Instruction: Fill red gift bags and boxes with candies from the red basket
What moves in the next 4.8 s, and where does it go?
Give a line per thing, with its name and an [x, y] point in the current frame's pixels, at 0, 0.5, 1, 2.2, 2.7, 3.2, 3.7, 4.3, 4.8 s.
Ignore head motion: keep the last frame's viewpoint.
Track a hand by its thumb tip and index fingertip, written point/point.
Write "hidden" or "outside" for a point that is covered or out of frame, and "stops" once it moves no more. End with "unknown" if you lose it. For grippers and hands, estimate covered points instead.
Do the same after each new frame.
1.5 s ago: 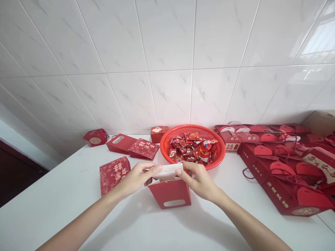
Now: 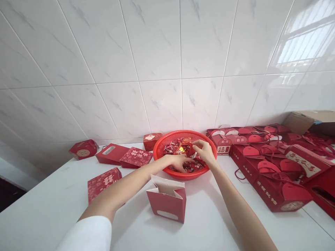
handful of red wrapped candies: hidden [192, 148] [186, 151] [188, 151] [190, 149] [189, 150] [185, 151] stops
left hand: [186, 176]/[194, 163] [181, 156]/[182, 155] [182, 151]/[184, 148] [182, 154]/[186, 152] [177, 168]/[184, 164] [178, 169]/[183, 165] [182, 155]/[185, 147] [182, 155]/[185, 147] [184, 152]/[185, 149]
right hand: [194, 146]/[192, 145] [192, 148]/[190, 148] [186, 153]/[186, 148] [191, 149]/[190, 150] [192, 150]/[190, 150] [191, 151]/[189, 151] [186, 152]/[186, 152] [185, 154]/[188, 153] [188, 152]/[188, 150]

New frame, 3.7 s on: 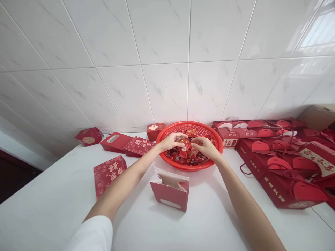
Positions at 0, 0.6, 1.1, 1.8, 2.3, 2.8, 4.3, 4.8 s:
handful of red wrapped candies: [189, 142] [189, 142] [190, 142] [198, 140] [195, 142] [195, 142] [194, 142] [198, 139]
left hand: [186, 147]/[189, 139] [186, 147]/[188, 138] [188, 143]/[189, 140] [185, 159]/[188, 155] [185, 165]/[184, 160] [184, 163]/[184, 160] [194, 144]/[192, 137] [190, 136]/[192, 139]
right hand: [190, 144]/[190, 144] [189, 146]/[192, 145] [192, 144]/[192, 142] [197, 142]/[195, 137] [195, 143]/[193, 143] [196, 143]/[194, 143] [191, 142]/[194, 141] [195, 137]/[199, 139]

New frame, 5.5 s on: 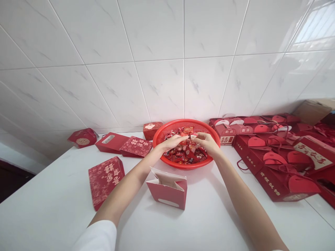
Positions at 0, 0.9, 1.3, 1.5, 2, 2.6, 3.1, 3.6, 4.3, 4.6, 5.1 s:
handful of red wrapped candies: [193, 137] [196, 136] [196, 136] [195, 137] [196, 136] [196, 135] [191, 141] [201, 133] [200, 133] [193, 136] [198, 133]
left hand: [192, 139]/[190, 145] [183, 144]/[180, 145] [179, 148]/[180, 151] [176, 141]/[182, 137] [181, 159]/[184, 156] [188, 150]/[187, 144] [187, 133]/[185, 140] [186, 157]/[188, 158] [187, 134]/[190, 133] [187, 139]/[193, 137] [173, 133]/[180, 127]
right hand: [190, 138]/[192, 139] [192, 136]/[194, 137] [191, 137]/[193, 137] [192, 136]/[193, 137] [192, 136]/[194, 137] [193, 135]/[194, 136] [189, 142]/[188, 143] [197, 131]/[198, 133] [197, 130]/[198, 131] [193, 134]/[194, 134] [195, 135]/[200, 132]

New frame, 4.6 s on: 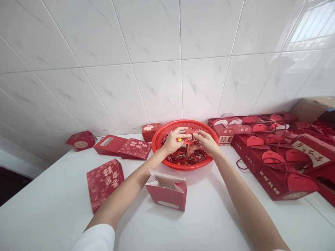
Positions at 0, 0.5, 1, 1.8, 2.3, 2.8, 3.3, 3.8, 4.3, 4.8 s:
left hand: [186, 139]/[191, 138] [172, 134]/[179, 128] [175, 143]/[175, 142] [174, 133]/[176, 134] [170, 128]/[173, 129] [175, 139]/[175, 137] [177, 144]/[177, 143] [182, 136]/[181, 136] [182, 131]/[180, 132] [175, 130]/[174, 129]
right hand: [191, 135]/[193, 134] [194, 136]/[198, 133] [195, 135]/[198, 130] [194, 136]/[196, 131] [193, 136]/[198, 132] [193, 136]/[198, 133] [193, 137]/[197, 133] [193, 137]/[196, 131] [193, 138]/[194, 133] [184, 137]/[186, 134]

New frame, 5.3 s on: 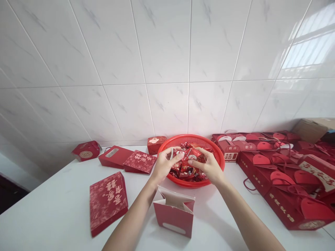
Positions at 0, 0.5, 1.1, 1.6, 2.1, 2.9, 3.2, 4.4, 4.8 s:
plain red gift bag with window: [174, 213] [174, 213] [174, 213] [174, 213] [174, 213] [182, 208] [185, 209] stops
handful of red wrapped candies: [191, 156] [189, 159] [191, 159] [191, 159] [193, 157] [206, 158] [204, 170] hidden [190, 195]
left hand: [184, 154]/[181, 149] [183, 155]/[179, 146] [183, 156]/[185, 150] [184, 158]/[183, 150] [180, 154]/[181, 144] [177, 190]/[182, 185] [178, 199]/[186, 184] [179, 202]/[186, 182] [181, 203]/[188, 185]
right hand: [188, 160]/[188, 150] [188, 166]/[188, 150] [190, 166]/[189, 152] [191, 168]/[188, 152] unknown

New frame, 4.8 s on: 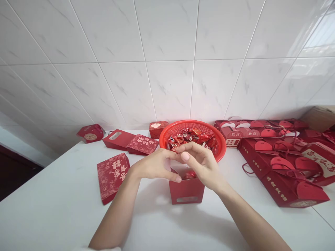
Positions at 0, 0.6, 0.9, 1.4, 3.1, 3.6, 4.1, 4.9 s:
plain red gift bag with window: [187, 186] [186, 179] [189, 168] [194, 170] hidden [118, 140] stops
floral red gift bag: [113, 176] [113, 176] [113, 176] [113, 176] [113, 176] [114, 181] [151, 176] [171, 187]
handful of red wrapped candies: [191, 175] [184, 191] [194, 182] [196, 183] hidden hidden hidden hidden
left hand: [182, 181]/[189, 166] [177, 162]/[187, 149] [174, 144]/[175, 139] [179, 151]/[180, 149] [146, 136]/[148, 135] [126, 158]/[123, 162] [153, 165]/[151, 169] [172, 164]/[176, 165]
right hand: [182, 153]/[179, 153] [201, 144]/[200, 137] [197, 150]/[196, 149] [202, 148]/[197, 145] unknown

